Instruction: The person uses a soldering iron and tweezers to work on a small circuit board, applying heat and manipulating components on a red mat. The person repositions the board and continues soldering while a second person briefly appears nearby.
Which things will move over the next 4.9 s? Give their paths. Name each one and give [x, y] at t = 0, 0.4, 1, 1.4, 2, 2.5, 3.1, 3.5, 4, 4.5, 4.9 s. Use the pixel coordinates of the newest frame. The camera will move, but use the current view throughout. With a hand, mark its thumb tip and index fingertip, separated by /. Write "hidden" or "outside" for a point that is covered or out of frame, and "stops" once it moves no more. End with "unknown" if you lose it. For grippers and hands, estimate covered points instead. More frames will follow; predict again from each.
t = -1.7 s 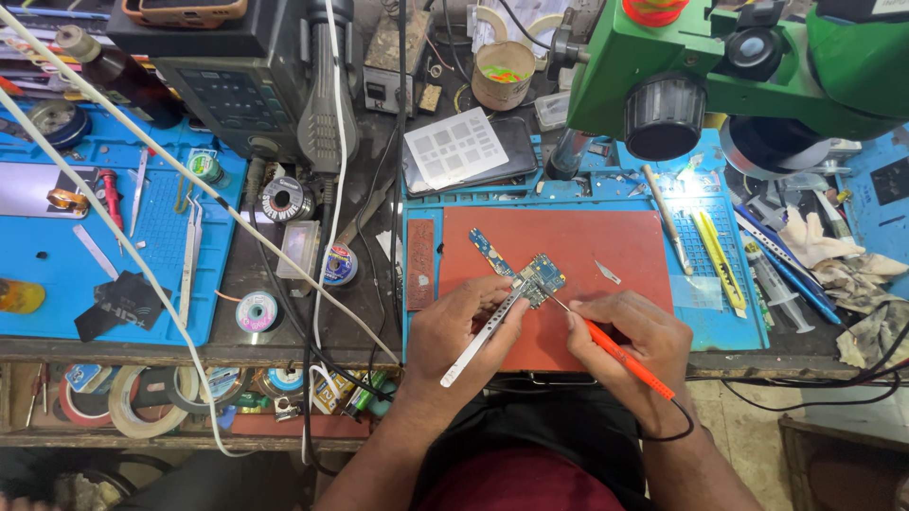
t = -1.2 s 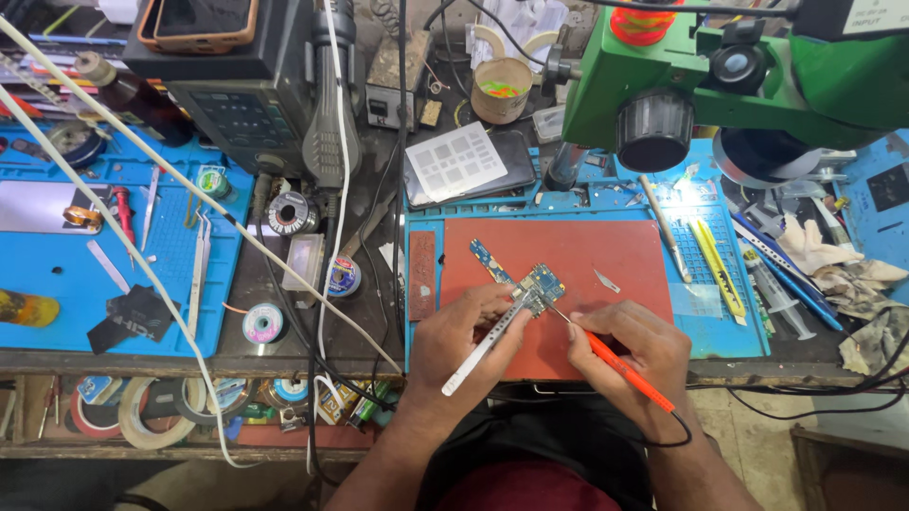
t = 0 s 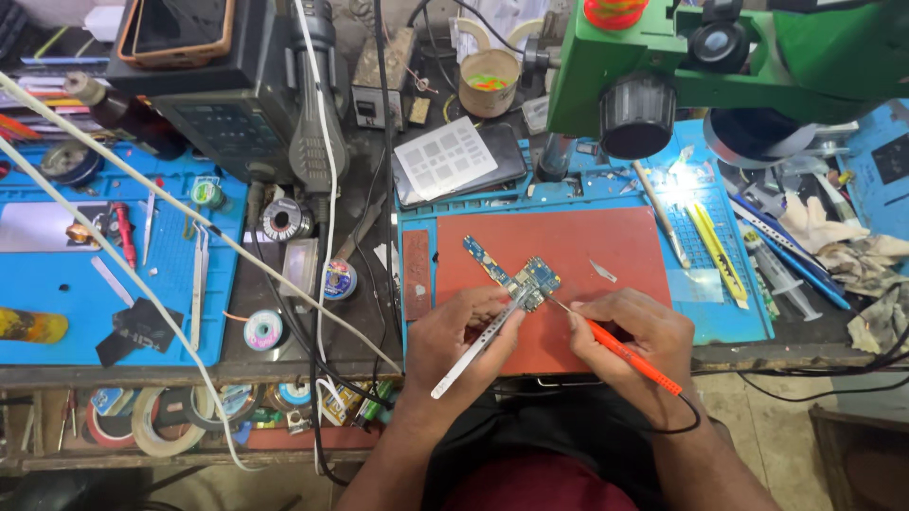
left hand: [516, 313]/[499, 289] [514, 315]/[496, 288] [511, 312]/[494, 287] [510, 314]/[490, 291] [509, 315]/[489, 307] [513, 317]/[491, 307] [517, 312]/[494, 302] [521, 313]/[500, 304] stops

